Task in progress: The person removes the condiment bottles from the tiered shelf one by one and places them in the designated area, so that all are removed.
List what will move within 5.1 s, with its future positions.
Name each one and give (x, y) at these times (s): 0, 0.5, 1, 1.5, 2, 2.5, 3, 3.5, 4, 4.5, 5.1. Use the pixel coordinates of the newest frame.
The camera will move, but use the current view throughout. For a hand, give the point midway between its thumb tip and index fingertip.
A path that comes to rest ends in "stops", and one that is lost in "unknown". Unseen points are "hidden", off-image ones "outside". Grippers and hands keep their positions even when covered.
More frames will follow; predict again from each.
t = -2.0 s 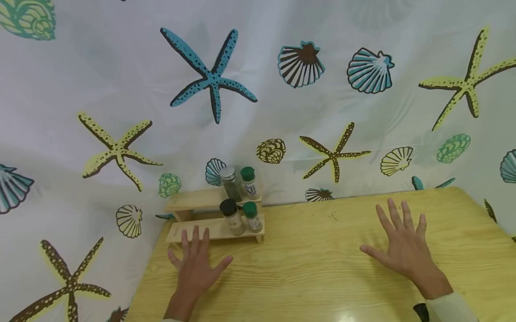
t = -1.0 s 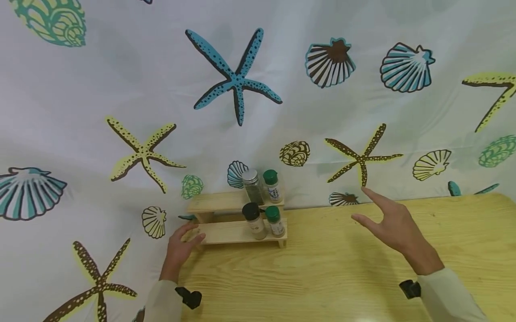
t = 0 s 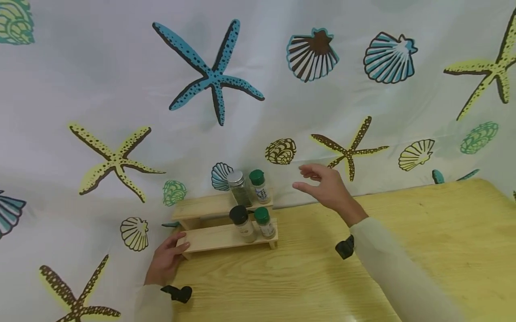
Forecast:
green-capped spice bottle with blue-white label: (259, 185) (259, 185) (258, 185) (258, 184) (265, 174) (284, 167) (324, 179) (356, 195) (377, 206) (383, 220) (383, 220)
right hand: (279, 175) (261, 177) (246, 184) (246, 185) (251, 176) (268, 170) (302, 179) (331, 194) (349, 205) (355, 215) (355, 216)

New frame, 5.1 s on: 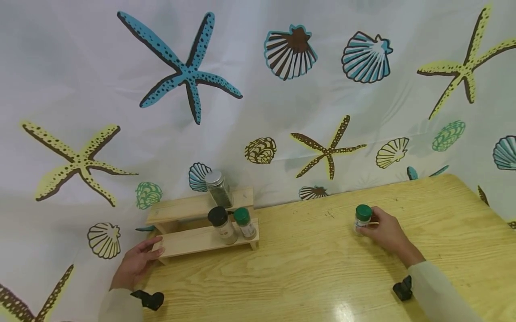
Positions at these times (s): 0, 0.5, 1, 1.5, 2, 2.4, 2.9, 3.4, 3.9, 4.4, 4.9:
silver-lidded glass herb jar: (218, 189) (218, 189) (218, 189) (218, 189) (218, 189) (218, 189) (218, 189) (219, 189) (220, 190) (232, 184) (265, 173)
right hand: (335, 214) (335, 205) (319, 187) (285, 181) (256, 181) (234, 179) (216, 180) (209, 184) (211, 185) (223, 180) (251, 171)

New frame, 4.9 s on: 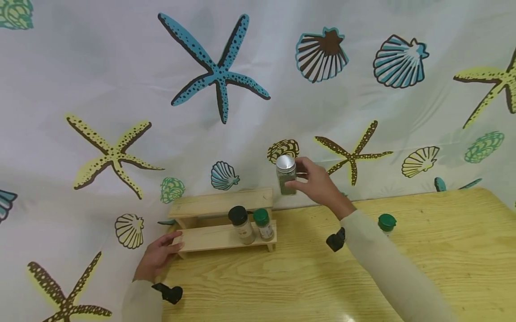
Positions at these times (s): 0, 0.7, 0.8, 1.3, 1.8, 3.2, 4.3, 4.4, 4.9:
silver-lidded glass herb jar: (286, 174) (352, 180) (361, 181) (403, 193) (419, 207) (406, 227) stops
right hand: (272, 172) (332, 175) (340, 176) (377, 186) (394, 198) (380, 216) (371, 178) (359, 176) (304, 184)

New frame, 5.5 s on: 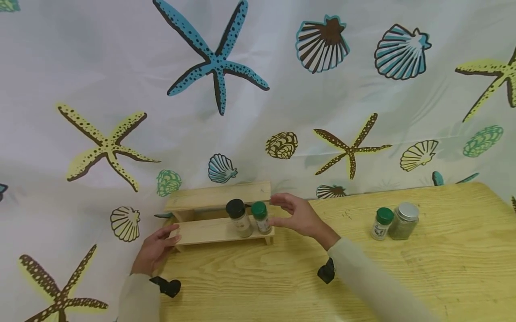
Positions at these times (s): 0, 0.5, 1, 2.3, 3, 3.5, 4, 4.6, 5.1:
green-capped spice bottle with pale label: (261, 217) (262, 217) (262, 218) (317, 216) (357, 225) (378, 237) (392, 244) stops
right hand: (256, 203) (245, 209) (245, 210) (297, 209) (331, 217) (350, 225) (361, 231) (362, 230) (367, 225)

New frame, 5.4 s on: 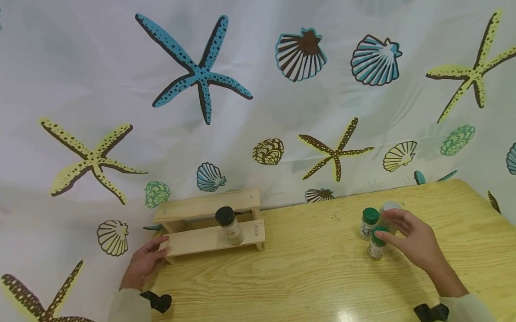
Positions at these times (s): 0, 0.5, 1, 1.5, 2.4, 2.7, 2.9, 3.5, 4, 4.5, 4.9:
black-capped spice bottle: (230, 225) (230, 225) (230, 225) (230, 225) (230, 225) (231, 225) (230, 223) (249, 218) (300, 205) (343, 195) (386, 197)
right hand: (354, 215) (320, 192) (273, 186) (233, 198) (216, 218) (215, 217) (215, 216) (232, 213) (280, 201) (320, 191) (359, 193)

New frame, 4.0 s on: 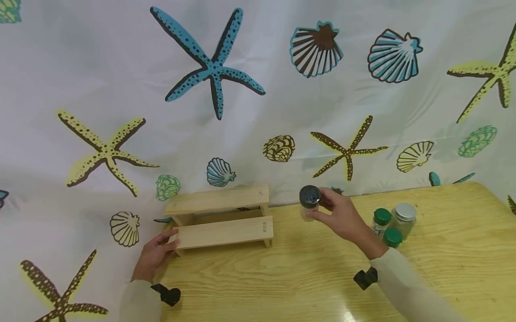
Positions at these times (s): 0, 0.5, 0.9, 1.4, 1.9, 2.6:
black-capped spice bottle: (309, 203) (354, 195) (399, 198) (434, 216) (423, 233) (414, 240)
right hand: (289, 199) (330, 190) (371, 193) (401, 207) (394, 223) (386, 228)

